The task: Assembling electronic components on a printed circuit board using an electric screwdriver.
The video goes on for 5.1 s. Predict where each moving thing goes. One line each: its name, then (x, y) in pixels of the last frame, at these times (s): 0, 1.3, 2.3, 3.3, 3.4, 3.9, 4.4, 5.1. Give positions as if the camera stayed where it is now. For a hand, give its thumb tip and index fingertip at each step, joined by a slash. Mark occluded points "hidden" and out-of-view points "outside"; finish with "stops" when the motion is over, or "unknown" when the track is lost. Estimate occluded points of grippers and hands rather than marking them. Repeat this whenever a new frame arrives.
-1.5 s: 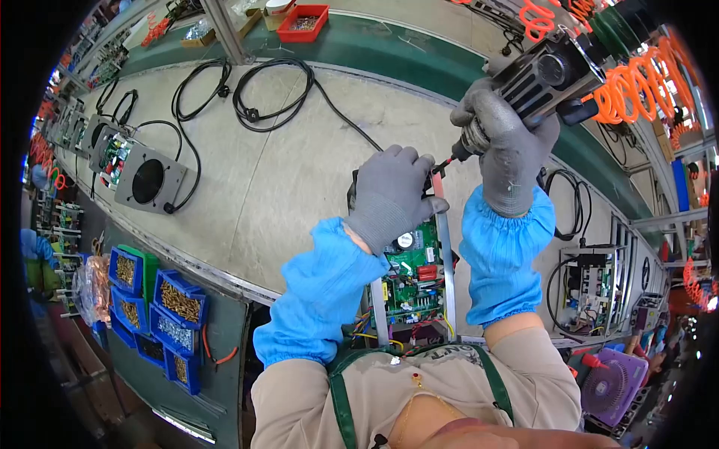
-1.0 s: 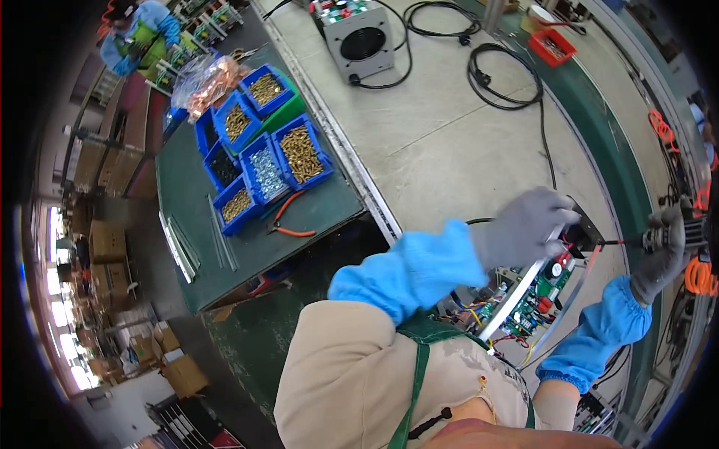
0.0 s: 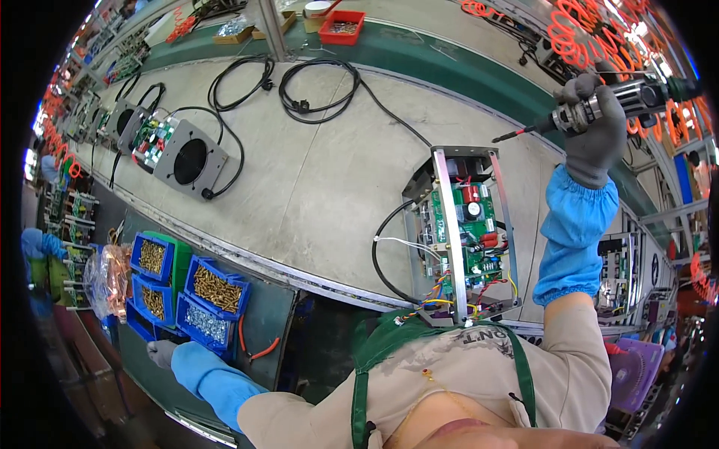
pneumatic screwdriver: (601, 109) (591, 150) (588, 148) (560, 141) (551, 151) (527, 71) (522, 67) (556, 92)
left hand: (152, 340)/(155, 348) (432, 190)/(434, 175) (437, 184)/(438, 167) (437, 165)/(436, 156) (438, 166)/(437, 157) (437, 166)/(436, 158) (436, 162)/(433, 156) (334, 124)/(326, 107)
right hand: (606, 94)/(592, 65) (618, 149)/(599, 92) (612, 145)/(599, 92) (503, 139)/(516, 84) (475, 150)/(496, 92) (478, 80)/(482, 53) (477, 79)/(474, 56) (517, 94)/(516, 44)

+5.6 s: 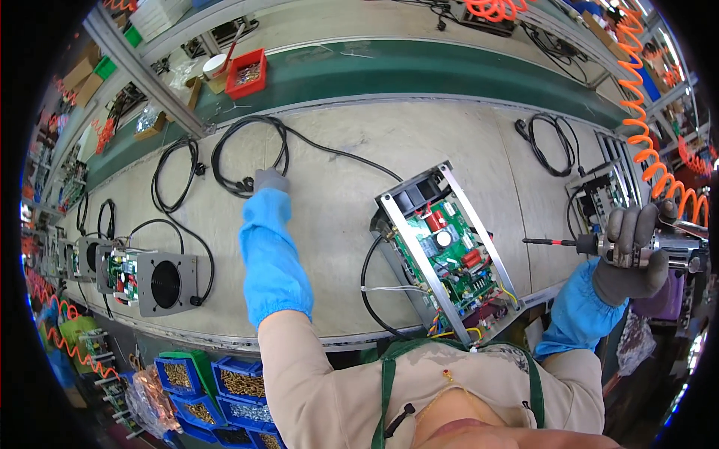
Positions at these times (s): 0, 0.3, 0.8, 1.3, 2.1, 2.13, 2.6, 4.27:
pneumatic screwdriver: (635, 248) (637, 265) (546, 288) (575, 303) (521, 280) (524, 278) (534, 250) (541, 295)
metal chassis with circuit board: (444, 253) (444, 253) (427, 251) (456, 213) (481, 220) (482, 219) (476, 215) (614, 223)
coiled black power cord: (249, 155) (323, 197) (328, 229) (328, 229) (318, 218) (321, 217) (314, 215) (527, 196)
grey pallet board: (388, 213) (388, 213) (388, 213) (388, 213) (408, 213) (409, 213) (407, 208) (569, 206)
left hand: (283, 178)/(275, 175) (365, 171)/(360, 167) (425, 346)/(420, 334) (500, 296)/(493, 280) (321, 282)/(296, 274) (322, 282)/(297, 273) (282, 284)/(262, 288) (307, 265)/(310, 264)
right hand: (662, 256)/(666, 190) (652, 268)/(654, 212) (538, 324)/(525, 296) (563, 335)/(554, 310) (513, 314)/(509, 287) (514, 310)/(512, 284) (519, 278)/(517, 248) (531, 314)/(530, 285)

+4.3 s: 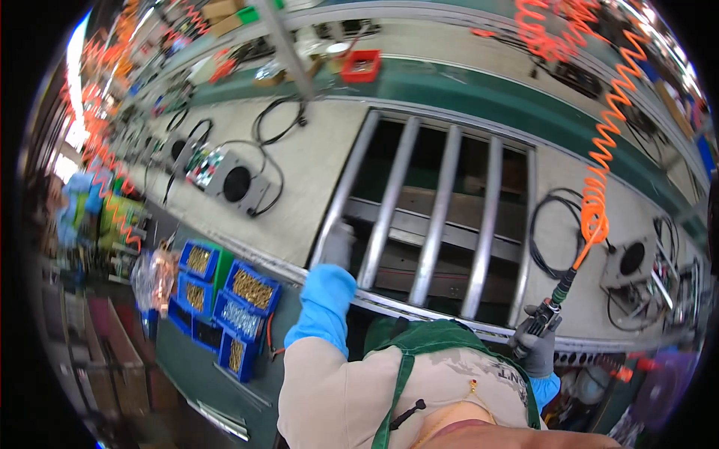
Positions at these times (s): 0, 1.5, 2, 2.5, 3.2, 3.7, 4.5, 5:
pneumatic screwdriver: (539, 321) (540, 345) (540, 350) hidden hidden hidden hidden hidden
metal chassis with circuit board: (225, 177) (361, 247) (399, 244) (398, 235) (345, 246) stops
grey pallet board: (270, 168) (399, 217) (415, 217) (409, 205) stops
left hand: (345, 228)/(348, 229) (423, 282)/(414, 265) (336, 276)/(327, 269) (348, 262)/(343, 254) (346, 281)/(350, 267) (352, 283)/(359, 268) (333, 253)/(346, 261) (357, 257)/(368, 244)
right hand: (523, 336)/(532, 309) (532, 340)/(540, 337) (524, 347)/(538, 338) (452, 327)/(445, 316) (363, 205)/(360, 200) (331, 238)/(337, 222) (343, 255)/(342, 252) (363, 237)/(363, 230)

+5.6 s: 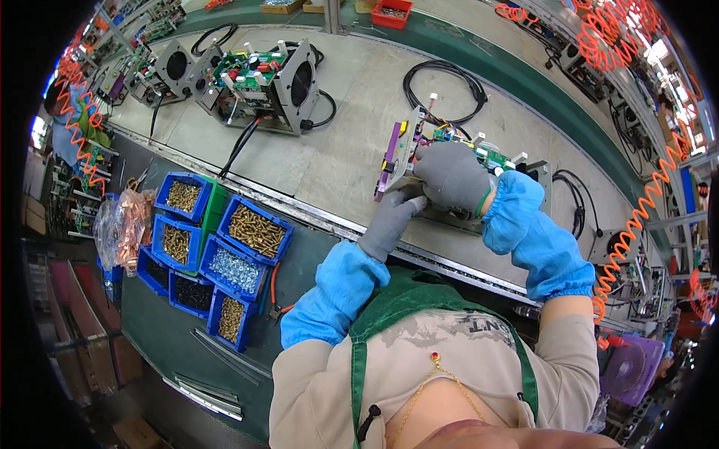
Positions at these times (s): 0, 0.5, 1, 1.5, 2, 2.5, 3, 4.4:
pneumatic screwdriver: hidden hidden hidden (530, 310) (529, 305) (492, 290) (473, 260) (451, 260)
left hand: (420, 203)/(427, 192) (383, 214)/(373, 217) (383, 191)/(362, 187) (389, 223)/(379, 226) (456, 269)/(452, 259) (471, 281)/(478, 270) (252, 298)/(249, 296) (266, 240)/(261, 233)
right hand: (433, 182)/(432, 178) (539, 194)/(562, 171) (510, 222)/(519, 214) (523, 306)/(533, 299) (539, 318)/(544, 305) (507, 306)/(480, 285) (487, 258)/(474, 271) (467, 272)/(451, 267)

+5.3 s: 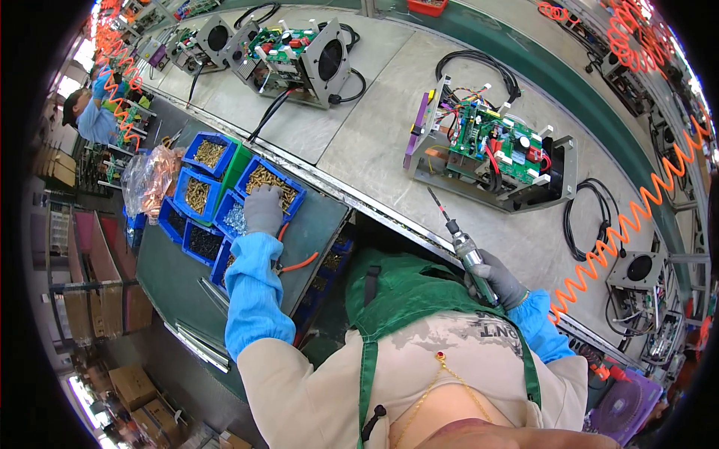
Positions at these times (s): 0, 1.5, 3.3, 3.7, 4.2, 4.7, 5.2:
pneumatic screwdriver: (469, 254) (445, 254) (446, 234) (523, 246) (568, 305) (560, 292) (557, 288)
long metal strip: hidden hidden (222, 307) (226, 192) (500, 162) stops
left hand: (278, 200)/(279, 196) (374, 179)/(385, 184) (236, 322)/(231, 325) (237, 213)/(232, 197) (500, 163)/(516, 160) (490, 159)/(503, 157) (490, 160)/(501, 152)
right hand: (476, 269)/(464, 262) (452, 295)/(449, 233) (459, 268)/(449, 211) (529, 285)/(528, 215) (559, 336)/(572, 290) (556, 324)/(566, 276) (553, 321)/(557, 276)

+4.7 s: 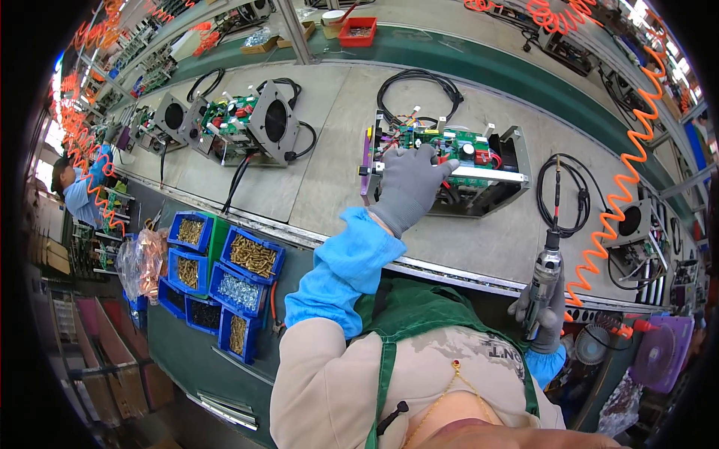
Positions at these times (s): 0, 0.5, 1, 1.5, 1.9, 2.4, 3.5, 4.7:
pneumatic screwdriver: (545, 278) (541, 276) (537, 283) (517, 284) (503, 283) (504, 284) (513, 276) (511, 278)
left hand: (439, 174)/(452, 167) (439, 175)/(448, 163) (434, 175)/(444, 166) (435, 176)/(446, 165) (434, 173)/(445, 161) (435, 175)/(446, 165) (250, 289)/(240, 285) (228, 282)/(223, 284)
right hand: (547, 311)/(549, 260) (542, 310)/(540, 263) (536, 318)/(543, 261) (519, 318)/(521, 266) (501, 312)/(509, 264) (493, 309)/(514, 264) (525, 296)/(510, 273) (523, 297)/(516, 262)

